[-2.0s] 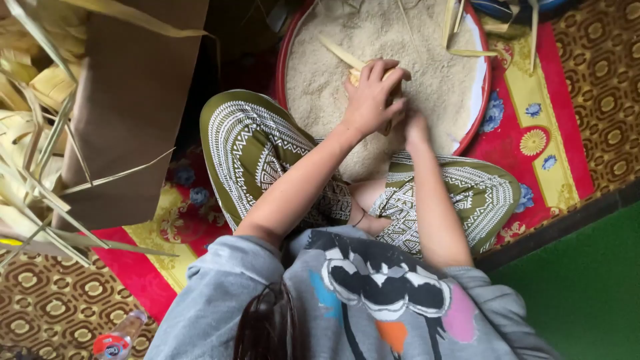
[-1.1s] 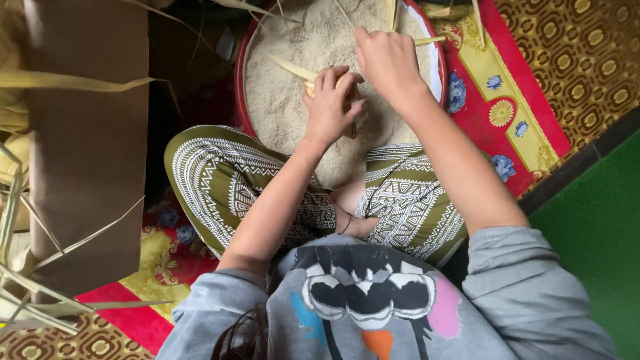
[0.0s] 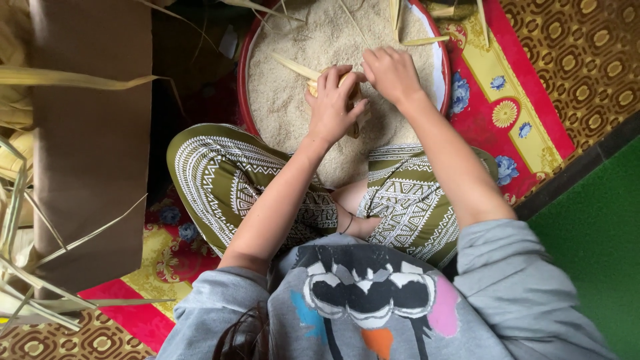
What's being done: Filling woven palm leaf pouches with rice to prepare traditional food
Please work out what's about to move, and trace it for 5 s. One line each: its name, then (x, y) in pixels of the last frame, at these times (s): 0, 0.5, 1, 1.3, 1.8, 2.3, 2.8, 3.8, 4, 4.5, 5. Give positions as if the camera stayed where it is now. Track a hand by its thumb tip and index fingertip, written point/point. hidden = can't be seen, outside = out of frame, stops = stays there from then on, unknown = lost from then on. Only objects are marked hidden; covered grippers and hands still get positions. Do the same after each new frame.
right hand: (367, 59)/(372, 65) (371, 70)/(377, 66) (358, 88)/(374, 60) (357, 90)/(371, 63) (353, 88)/(371, 62) (367, 76)/(367, 82) (398, 35)/(390, 60) (360, 68)/(369, 45) (361, 68)/(370, 45) (370, 51)/(370, 53) (362, 54)/(365, 46)

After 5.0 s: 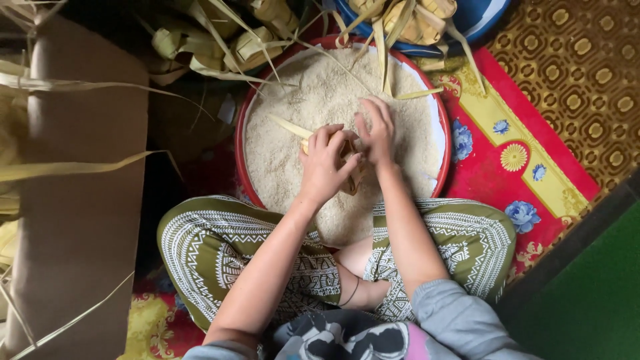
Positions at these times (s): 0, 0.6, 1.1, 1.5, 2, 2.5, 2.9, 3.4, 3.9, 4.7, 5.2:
left hand: (358, 157)/(354, 142) (360, 160)/(351, 140) (362, 166)/(351, 150) (356, 160)/(345, 147) (361, 164)/(353, 147) (363, 163)/(353, 142) (362, 164)/(356, 150) (358, 167)/(349, 166) (360, 158)/(343, 155) stops
right hand: (357, 112)/(360, 104) (390, 106)/(381, 119) (400, 92)/(387, 120) (360, 134)/(366, 118) (367, 121)/(366, 130) (393, 91)/(382, 121) (368, 168)/(373, 131) (393, 124)/(380, 135) (388, 101)/(377, 132) (352, 129)/(363, 107) (354, 127)/(365, 109)

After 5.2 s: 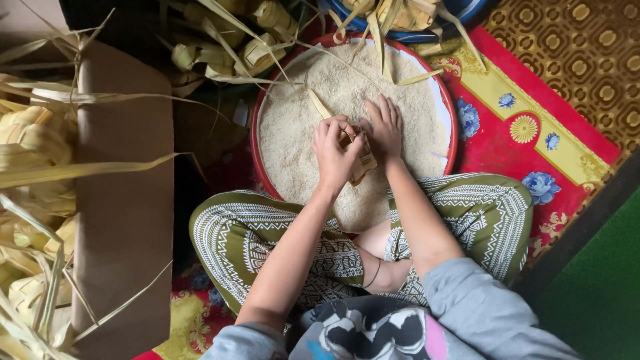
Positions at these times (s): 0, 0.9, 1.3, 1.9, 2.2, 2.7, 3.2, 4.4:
woven palm leaf pouch: (349, 149) (350, 150) (348, 151) (348, 150) (350, 153) (363, 155) (350, 154) (352, 153)
left hand: (363, 138)/(350, 137) (364, 138)/(353, 137) (362, 138)/(352, 136) (372, 142)/(358, 136) (371, 143)/(365, 133) (384, 145)/(378, 141) (361, 142)/(364, 143) (366, 140)/(365, 140)
right hand: (358, 119)/(367, 101) (375, 120)/(385, 106) (400, 112)/(391, 120) (408, 85)/(400, 107) (389, 120)/(392, 116) (394, 111)/(389, 128) (400, 92)/(395, 119) (402, 87)/(396, 111)

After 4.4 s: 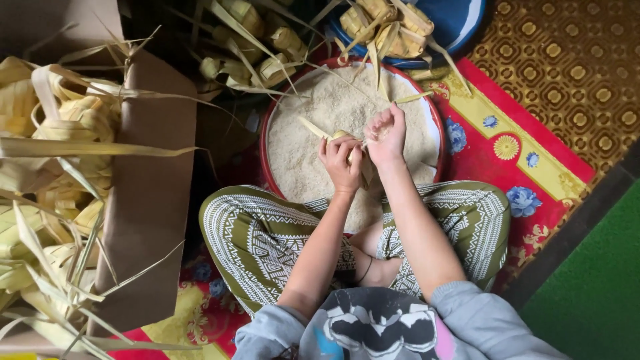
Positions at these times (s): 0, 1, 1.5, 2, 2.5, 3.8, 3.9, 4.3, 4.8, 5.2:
right hand: (393, 102)/(387, 122) (398, 104)/(396, 125) (383, 143)/(390, 133) (404, 127)/(398, 141) (378, 109)/(376, 115) (384, 154)/(386, 154) (385, 174)/(387, 175) (368, 131)/(385, 133) (378, 98)/(373, 104) (363, 125)/(372, 115)

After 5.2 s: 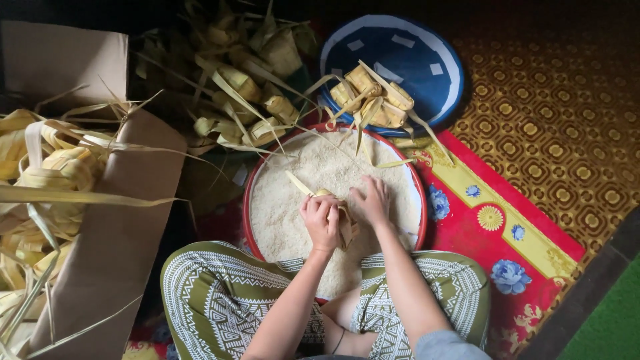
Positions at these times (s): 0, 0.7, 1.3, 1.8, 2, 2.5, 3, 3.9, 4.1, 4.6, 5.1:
right hand: (350, 188)/(360, 178) (358, 171)/(354, 179) (335, 192)/(333, 176) (353, 194)/(361, 182) (349, 198)/(350, 192) (365, 197)/(362, 195) (382, 192)/(373, 194) (367, 200)/(367, 203) (360, 200)/(361, 207) (376, 176)/(372, 183) (368, 213)/(373, 213)

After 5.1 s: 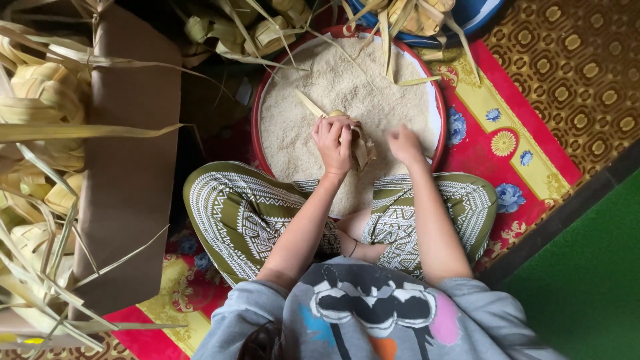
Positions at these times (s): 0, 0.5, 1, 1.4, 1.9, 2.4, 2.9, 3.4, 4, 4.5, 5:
right hand: (384, 134)/(388, 134) (392, 119)/(382, 127) (400, 95)/(396, 107) (389, 108)/(388, 106) (401, 95)/(400, 113) (403, 84)/(398, 105) (381, 113)/(379, 123) (396, 85)/(394, 113) (379, 123)/(376, 130) (395, 86)/(396, 116) (376, 144)/(368, 129)

